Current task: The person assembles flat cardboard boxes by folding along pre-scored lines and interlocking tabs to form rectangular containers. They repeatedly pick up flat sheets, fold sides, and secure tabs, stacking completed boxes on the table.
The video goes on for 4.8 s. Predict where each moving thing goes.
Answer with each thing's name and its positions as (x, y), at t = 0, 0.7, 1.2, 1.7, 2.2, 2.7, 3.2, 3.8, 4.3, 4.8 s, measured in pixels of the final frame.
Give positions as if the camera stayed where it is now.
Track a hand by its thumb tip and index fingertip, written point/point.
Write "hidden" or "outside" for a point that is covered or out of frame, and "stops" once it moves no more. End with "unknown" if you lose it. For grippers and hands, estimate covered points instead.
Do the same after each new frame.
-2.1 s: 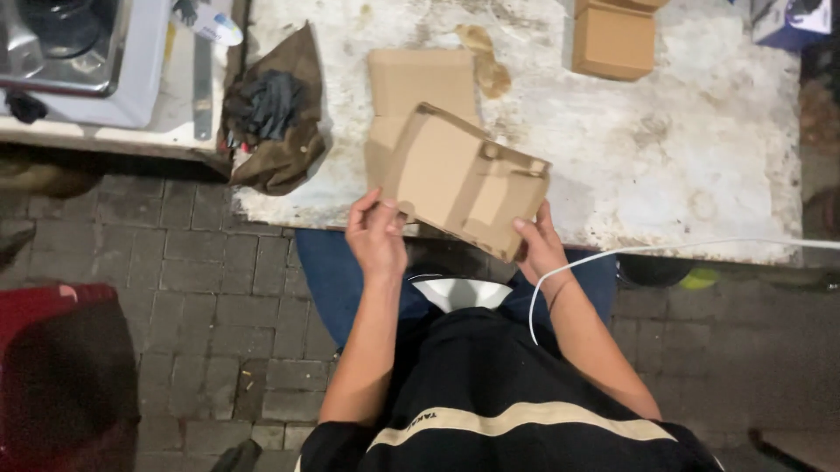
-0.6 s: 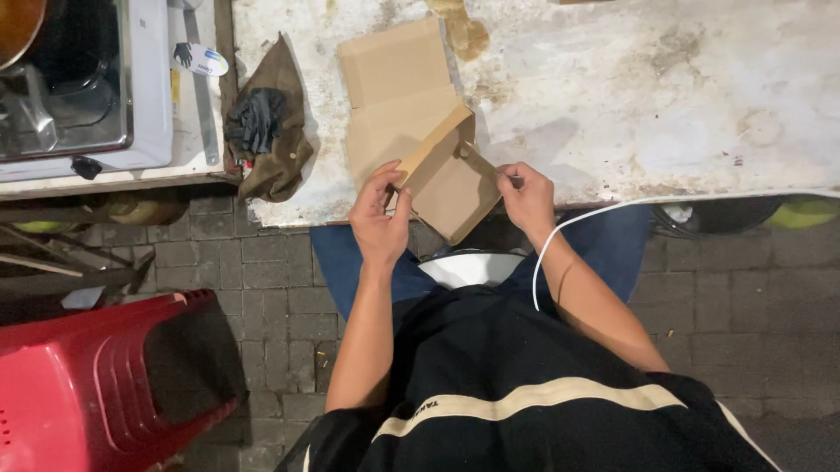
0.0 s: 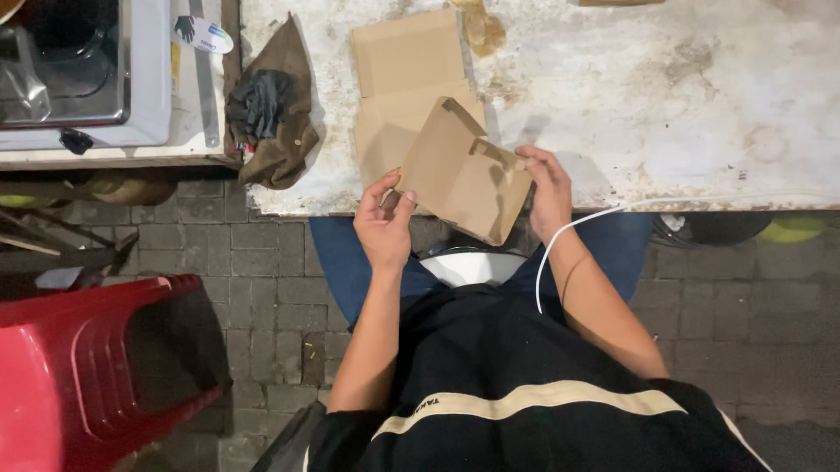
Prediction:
brown cardboard box: (463, 172) (483, 190) (488, 186) (513, 184) (564, 153) outside outside stops
brown cardboard box blank: (412, 89) (412, 89) (412, 89) (412, 89) (412, 89) (412, 89) (412, 89) (412, 89) (399, 119) (414, 156)
left hand: (409, 193)/(397, 180) (459, 225)/(462, 208) (467, 231)/(467, 211) (495, 236)/(486, 204) (553, 217)/(573, 202) (448, 212)/(443, 184) (452, 202)/(447, 167) (460, 198)/(455, 174) (465, 186)/(458, 177) (442, 229)/(441, 229)
right hand: (529, 161)/(522, 150) (516, 168)/(523, 145) (483, 241)/(502, 185) (489, 245)/(524, 149) (573, 160)/(568, 144) outside (643, 28)/(655, 37) (485, 160)/(486, 149) (462, 143)/(472, 147) (466, 217)/(479, 213)

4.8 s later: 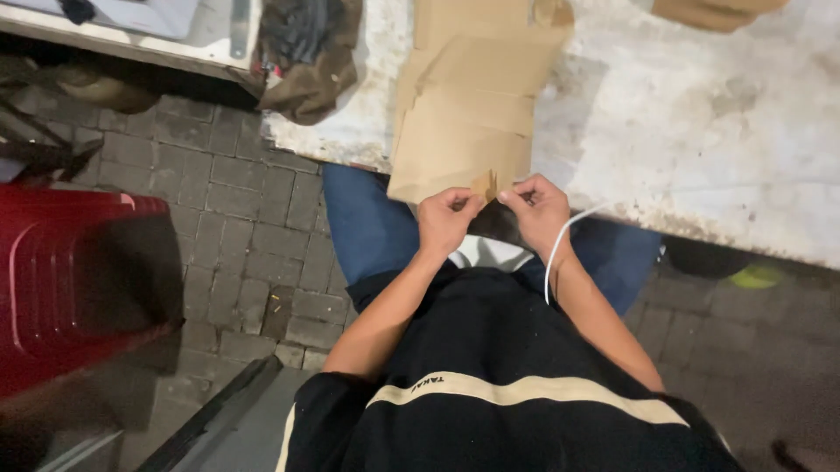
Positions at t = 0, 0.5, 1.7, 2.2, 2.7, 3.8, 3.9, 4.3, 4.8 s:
brown cardboard box blank: (472, 115) (452, 125) (466, 130) (454, 99) (503, 89) (510, 120) (514, 126) (505, 133) (460, 146)
left hand: (479, 199)/(477, 198) (498, 204)/(498, 195) (447, 189)/(441, 188) (461, 197)/(453, 179) (476, 197)/(466, 178) (457, 191)/(455, 189) (453, 190)/(446, 187) (445, 189)/(446, 186) (516, 144)/(502, 146)
right hand: (502, 192)/(516, 191) (506, 197)/(516, 193) (546, 154)/(554, 158) (498, 187)/(503, 192) (483, 198)/(480, 199) (476, 225)/(477, 176) (521, 190)/(523, 166) (535, 166)/(570, 145) (497, 189)/(512, 156)

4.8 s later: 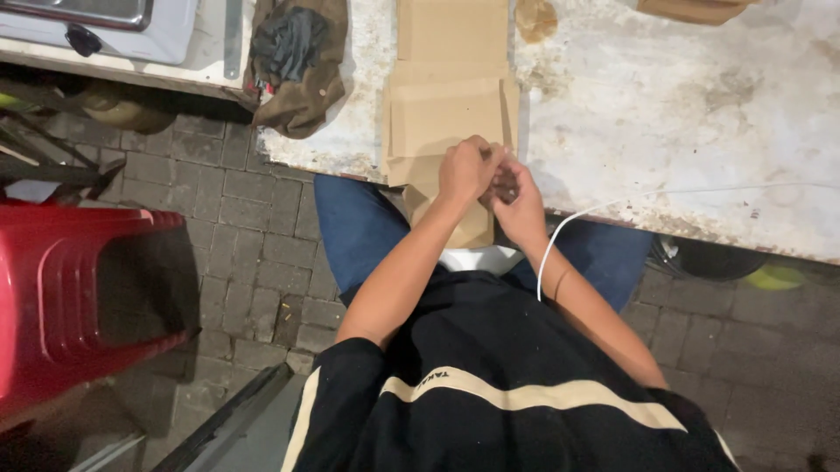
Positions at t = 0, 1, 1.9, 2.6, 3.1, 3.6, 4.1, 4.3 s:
brown cardboard box blank: (449, 155) (434, 179) (449, 178) (502, 146) (534, 170) (549, 201) (542, 214) (544, 218)
left hand: (503, 151)/(491, 153) (482, 203)/(481, 199) (493, 198)/(493, 190) (439, 172)/(420, 148) (499, 202)/(505, 196) (495, 189)/(491, 197) (497, 194)/(494, 196) (499, 197)/(498, 197)
right hand: (486, 196)/(499, 163) (489, 193)/(492, 197) (485, 203)/(489, 185) (560, 171)/(581, 169) (519, 171)/(531, 164) (511, 189)/(492, 186) (524, 198)/(507, 187) (511, 201)/(498, 191)

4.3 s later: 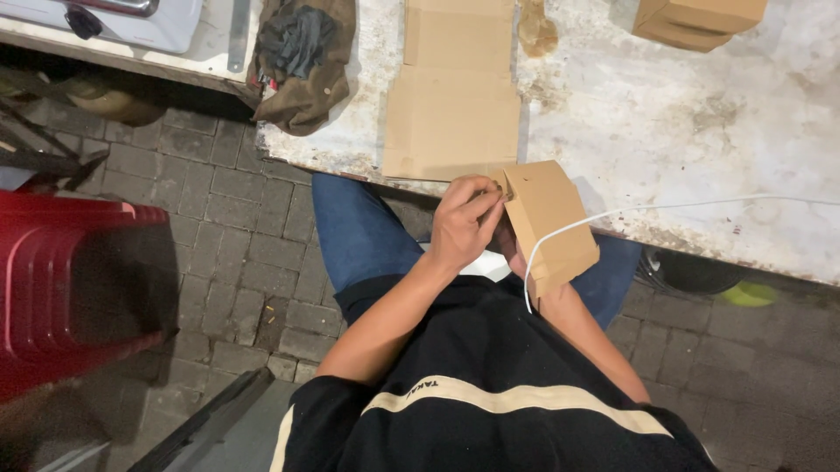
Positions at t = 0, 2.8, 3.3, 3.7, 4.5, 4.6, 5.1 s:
brown cardboard box blank: (543, 223) (465, 162) (457, 148) (457, 137) (471, 162) (470, 156) (451, 128)
left hand: (503, 199)/(502, 199) (440, 147)/(425, 157) (427, 140)/(409, 144) (410, 137)/(398, 118) (437, 142)/(428, 134) (437, 137)/(428, 129) (509, 162)/(491, 155)

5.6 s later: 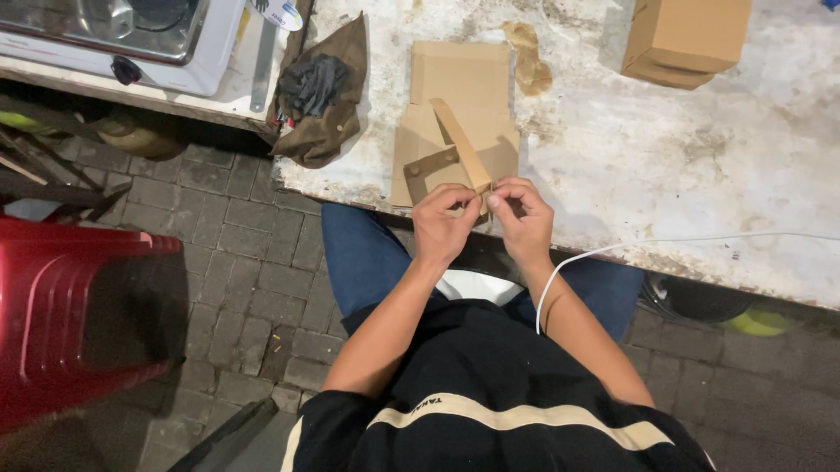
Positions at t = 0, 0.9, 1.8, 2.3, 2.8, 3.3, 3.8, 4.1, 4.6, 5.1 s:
brown cardboard box blank: (453, 164) (453, 169) (457, 167) (455, 190) (475, 240) (484, 226) (485, 201) (502, 206) (505, 204) (506, 195)
left hand: (476, 196)/(479, 197) (483, 201)/(487, 204) (483, 197)/(488, 208) (486, 201)/(484, 210) (484, 202)/(483, 208) (441, 174)/(415, 153) (447, 180)/(445, 172) (482, 192)/(486, 188) (482, 194)/(484, 195) (491, 200)/(494, 196)
right hand: (491, 193)/(496, 196) (488, 200)/(496, 199) (492, 203)/(500, 207) (487, 209)/(497, 209) (478, 217)/(485, 190) (531, 200)/(532, 184) (546, 188)/(545, 188) (495, 197)/(504, 201) (493, 203)/(493, 201) (495, 202)/(500, 202)

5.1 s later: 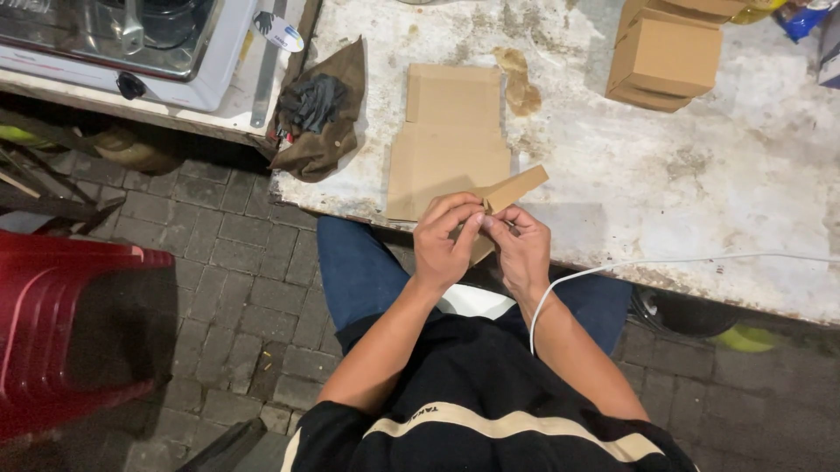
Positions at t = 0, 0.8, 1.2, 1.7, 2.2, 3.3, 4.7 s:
brown cardboard box blank: (496, 210) (492, 210) (493, 219) (470, 270) (468, 231) (510, 184) (686, 97)
left hand: (482, 213)/(485, 210) (479, 212)/(480, 210) (484, 226)/(484, 211) (487, 241)/(488, 216) (410, 200)/(412, 181) (468, 230)/(478, 199) (478, 248)/(474, 220)
right hand: (486, 217)/(491, 217) (482, 217)/(482, 211) (484, 221)/(490, 212) (477, 232)/(477, 227) (492, 219)/(502, 210) (481, 238)/(551, 171) (687, 117)/(683, 128)

